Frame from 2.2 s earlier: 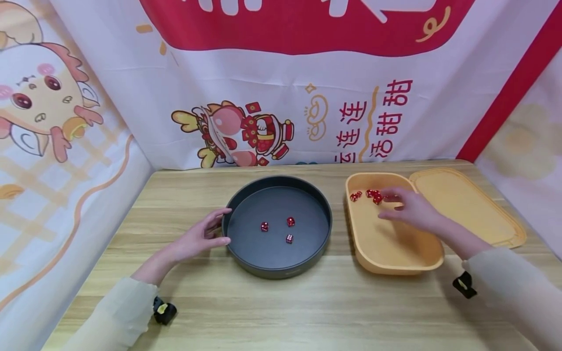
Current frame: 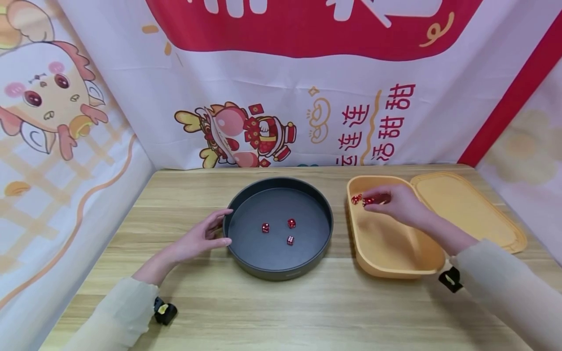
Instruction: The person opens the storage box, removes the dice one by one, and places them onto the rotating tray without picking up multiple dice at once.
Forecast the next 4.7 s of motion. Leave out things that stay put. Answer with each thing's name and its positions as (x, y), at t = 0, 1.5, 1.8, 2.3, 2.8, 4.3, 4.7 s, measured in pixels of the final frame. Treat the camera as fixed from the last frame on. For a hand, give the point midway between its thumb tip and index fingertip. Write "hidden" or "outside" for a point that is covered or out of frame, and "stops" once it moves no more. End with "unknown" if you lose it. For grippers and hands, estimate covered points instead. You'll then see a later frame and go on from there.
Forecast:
red die with white pips: (366, 202) (294, 209) (296, 216) stops
right hand: (358, 204) (289, 211) (289, 211) (299, 205) (338, 200) (381, 198) (377, 198)

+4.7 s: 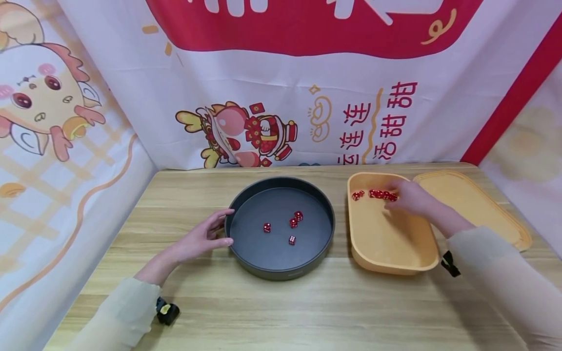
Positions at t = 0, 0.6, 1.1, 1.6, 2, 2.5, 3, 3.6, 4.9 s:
red die with white pips: (393, 198) (389, 199) (383, 200) (379, 208) (378, 208) (366, 204) (325, 208) (285, 226) (283, 231)
right hand: (379, 197) (376, 199) (378, 204) (375, 209) (374, 210) (360, 207) (321, 209) (281, 228) (329, 214)

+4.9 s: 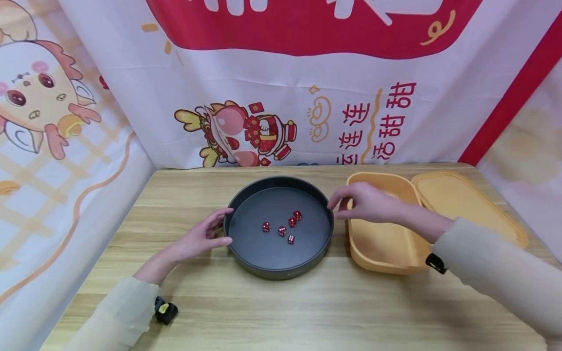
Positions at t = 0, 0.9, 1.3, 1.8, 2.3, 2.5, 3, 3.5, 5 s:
red die with white pips: (379, 195) (379, 195) (379, 195) (378, 196) (374, 207) (373, 207) (368, 205) (357, 200) (301, 230)
right hand: (328, 214) (374, 200) (372, 197) (370, 198) (368, 208) (368, 210) (363, 206) (351, 201) (295, 226)

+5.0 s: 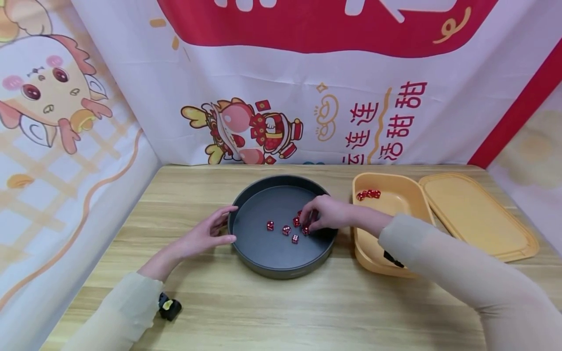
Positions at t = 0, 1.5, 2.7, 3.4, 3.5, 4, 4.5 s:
red die with white pips: (376, 194) (376, 194) (378, 207) (368, 194) (364, 195) (335, 199) (307, 202)
right hand: (300, 226) (371, 198) (372, 209) (360, 196) (357, 196) (329, 201) (301, 203)

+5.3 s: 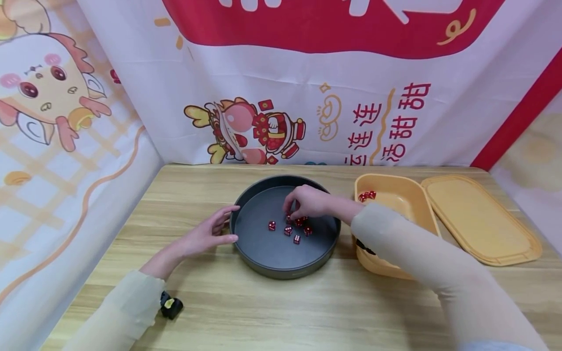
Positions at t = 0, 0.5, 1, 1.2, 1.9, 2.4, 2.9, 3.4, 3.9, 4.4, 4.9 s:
red die with white pips: (372, 195) (372, 195) (372, 195) (372, 195) (372, 195) (374, 196) (377, 207) (379, 209) (373, 202) (352, 199) (324, 201)
right hand: (283, 214) (301, 205) (341, 197) (350, 196) (369, 197) (367, 199) (371, 209) (373, 211) (366, 202) (347, 200) (319, 202)

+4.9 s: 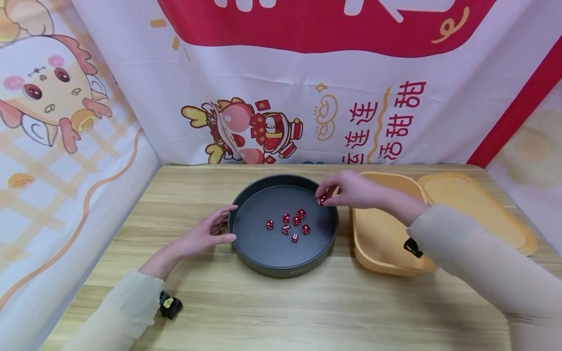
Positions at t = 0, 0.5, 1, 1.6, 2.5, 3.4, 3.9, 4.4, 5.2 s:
red die with white pips: (321, 200) (299, 207) (295, 225) stops
red die with white pips: (360, 195) (360, 195) (360, 195) (360, 195) (360, 195) (361, 198) (361, 213) (363, 210) (348, 199)
right hand: (316, 201) (293, 208) (287, 223) (303, 211) (356, 198) (357, 202) (356, 214) (359, 211) (343, 201)

